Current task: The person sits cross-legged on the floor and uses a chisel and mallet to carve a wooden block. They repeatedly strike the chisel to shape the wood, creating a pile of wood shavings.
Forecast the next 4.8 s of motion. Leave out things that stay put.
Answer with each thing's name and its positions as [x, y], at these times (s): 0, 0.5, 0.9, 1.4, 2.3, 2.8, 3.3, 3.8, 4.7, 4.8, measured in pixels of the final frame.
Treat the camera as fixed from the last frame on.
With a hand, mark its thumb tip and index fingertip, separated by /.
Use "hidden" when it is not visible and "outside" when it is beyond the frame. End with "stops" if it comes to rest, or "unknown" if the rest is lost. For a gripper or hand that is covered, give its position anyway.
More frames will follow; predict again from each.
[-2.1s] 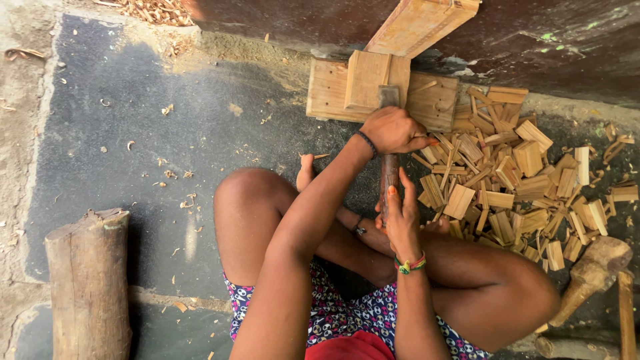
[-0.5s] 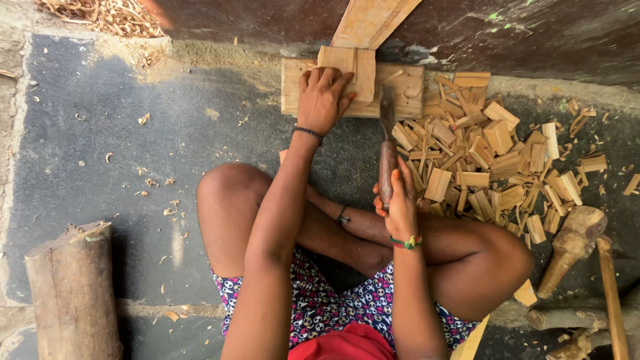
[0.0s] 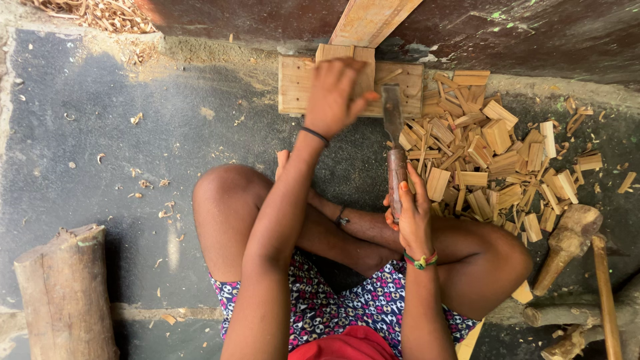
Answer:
wood-handled chisel: [395, 152] [379, 151] [380, 147] [371, 138] [362, 112] [389, 137] [385, 144] [381, 142] [374, 114] [372, 108]
left hand: [377, 94]/[365, 69] [410, 129]/[394, 131] [408, 124]/[393, 128] [403, 118]/[381, 119] [397, 94]/[380, 91] [429, 122]/[416, 115] [420, 127]/[408, 122] [413, 122]/[396, 121] [411, 96]/[383, 92] [408, 92]/[382, 89]
right hand: [405, 183]/[406, 164] [394, 181]/[393, 161] [392, 177]/[393, 157] [376, 167]/[381, 150] [370, 141]/[372, 124] [401, 167]/[401, 148] [401, 172]/[399, 154] [396, 170]/[393, 152] [382, 140]/[383, 125] [379, 134]/[380, 121]

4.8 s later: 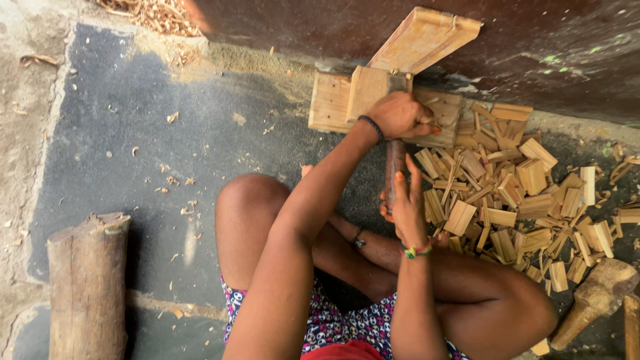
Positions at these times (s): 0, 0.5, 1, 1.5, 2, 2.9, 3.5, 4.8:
wood-handled chisel: [396, 144] [394, 148] [430, 189] [431, 193] [410, 192] [390, 177] [383, 165] [399, 172]
thin wooden peg: [387, 93] [387, 93] [387, 93] [392, 90] [355, 91] [105, 123] stops
left hand: [435, 132]/[409, 126] [420, 131]/[409, 120] [391, 120]/[378, 88] [378, 105]/[374, 100] [334, 111]/[335, 104] [109, 152]/[61, 155] [183, 122]/[139, 107] [403, 272]/[404, 257]
right hand: [401, 173]/[403, 158] [402, 174]/[397, 159] [432, 219]/[435, 204] [431, 223]/[432, 211] [412, 217]/[412, 207] [391, 201]/[387, 202] [382, 189]/[380, 192] [387, 200]/[386, 200]

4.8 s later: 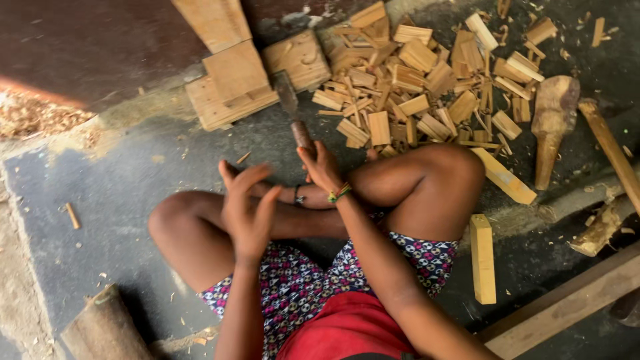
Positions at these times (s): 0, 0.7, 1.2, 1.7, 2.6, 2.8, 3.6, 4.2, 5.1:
wood-handled chisel: [297, 122] [317, 143] [293, 116] [299, 115] [299, 126] [298, 126] [320, 124] [309, 122] [300, 137]
thin wooden peg: hidden hidden hidden hidden [254, 86] [249, 70] [240, 69] [240, 66] [234, 63]
left hand: [275, 188]/[265, 176] [345, 78]/[347, 70] [332, 90]/[334, 90] [341, 93]/[334, 104] [248, 66]/[245, 76] [241, 53]/[242, 64] [247, 90]/[241, 77] [259, 94]/[229, 58] [315, 111]/[307, 117]
right hand: [300, 150]/[306, 151] [309, 148]/[315, 141] [305, 153]/[311, 142] [307, 152]/[313, 140] [300, 155]/[306, 156] [299, 154]/[306, 158] [323, 154]/[334, 134] [319, 152]/[327, 129] [319, 153]/[317, 142]

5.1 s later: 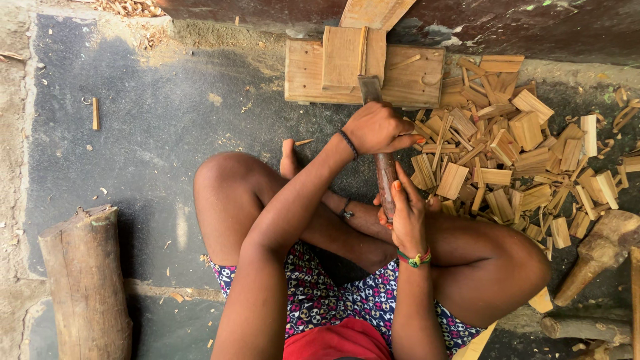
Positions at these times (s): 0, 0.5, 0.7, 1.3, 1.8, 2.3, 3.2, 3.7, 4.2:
wood-handled chisel: [383, 153] [382, 150] [381, 149] [372, 144] [369, 132] [367, 104] [416, 140] [412, 141] [411, 142]
left hand: [417, 139]/[400, 137] [416, 138]/[403, 133] [415, 135]/[405, 131] [412, 129]/[395, 127] [410, 119]/[405, 115] [413, 84]/[397, 81] [366, 84]/[362, 55] [362, 83]/[351, 59] [360, 79]/[357, 65]
right hand: [398, 181]/[394, 163] [397, 179]/[393, 161] [396, 179]/[391, 161] [377, 176]/[378, 160] [372, 163]/[375, 149] [363, 134]/[371, 121] [419, 173]/[420, 157] [414, 174]/[417, 157] [413, 174]/[418, 157]

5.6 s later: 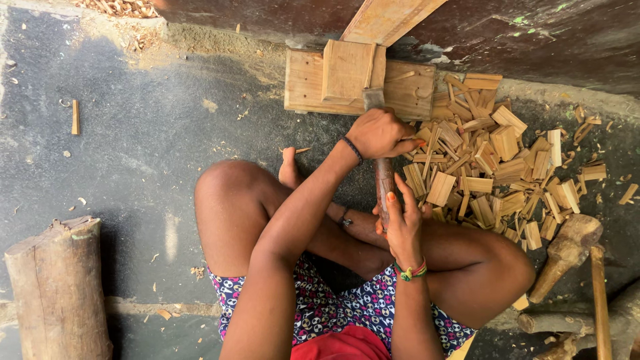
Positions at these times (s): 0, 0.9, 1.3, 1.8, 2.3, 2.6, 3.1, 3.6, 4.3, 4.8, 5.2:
wood-handled chisel: [383, 159] [374, 154] [374, 130] [375, 112] [407, 134] [398, 161] [390, 157] [389, 155] [390, 155] [386, 153] [383, 140]
left hand: [419, 144]/[407, 139] [420, 134]/[405, 132] [423, 107]/[404, 106] [420, 85]/[403, 83] [456, 120]/[441, 111] [435, 150]/[417, 145] [426, 139]/[413, 135] [426, 137]/[410, 134] [426, 136]/[408, 135] [424, 131]/[409, 130] [423, 122]/[401, 122]
right hand: [391, 193]/[392, 174] [375, 189]/[379, 173] [375, 162]/[378, 148] [381, 139]/[380, 126] [419, 165]/[411, 148] [407, 191]/[404, 175] [400, 189]/[400, 172] [400, 187]/[398, 170] [400, 186]/[398, 168] [395, 184]/[396, 169] [388, 171]/[391, 155]

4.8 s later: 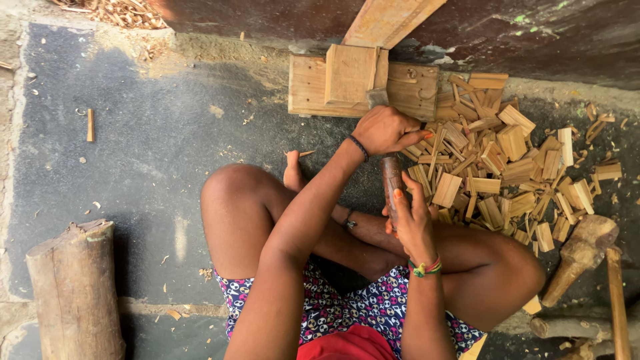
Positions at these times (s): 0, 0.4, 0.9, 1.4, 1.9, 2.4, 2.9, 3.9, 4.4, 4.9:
wood-handled chisel: [389, 158] [387, 145] [386, 120] [380, 119] [415, 145] [412, 151] [403, 159] [384, 150] [379, 129] [376, 124]
thin wooden peg: [374, 68] [374, 68] [374, 68] [375, 68] [375, 68] [375, 67] [381, 53] stops
left hand: [427, 136]/[412, 135] [427, 128]/[405, 127] [430, 101]/[409, 100] [421, 93]/[401, 93] [375, 96]/[371, 68] [371, 90]/[365, 71] [419, 123]/[412, 82] [420, 134]/[401, 131] [416, 113]/[399, 110] [412, 108]/[390, 105]
right hand: [398, 190]/[400, 174] [391, 176]/[394, 161] [392, 152]/[391, 140] [390, 139]/[384, 127] [421, 172]/[418, 160] [417, 180]/[418, 166] [409, 191]/[410, 174] [391, 180]/[390, 167] [383, 157]/[384, 146] [379, 153]/[378, 144]

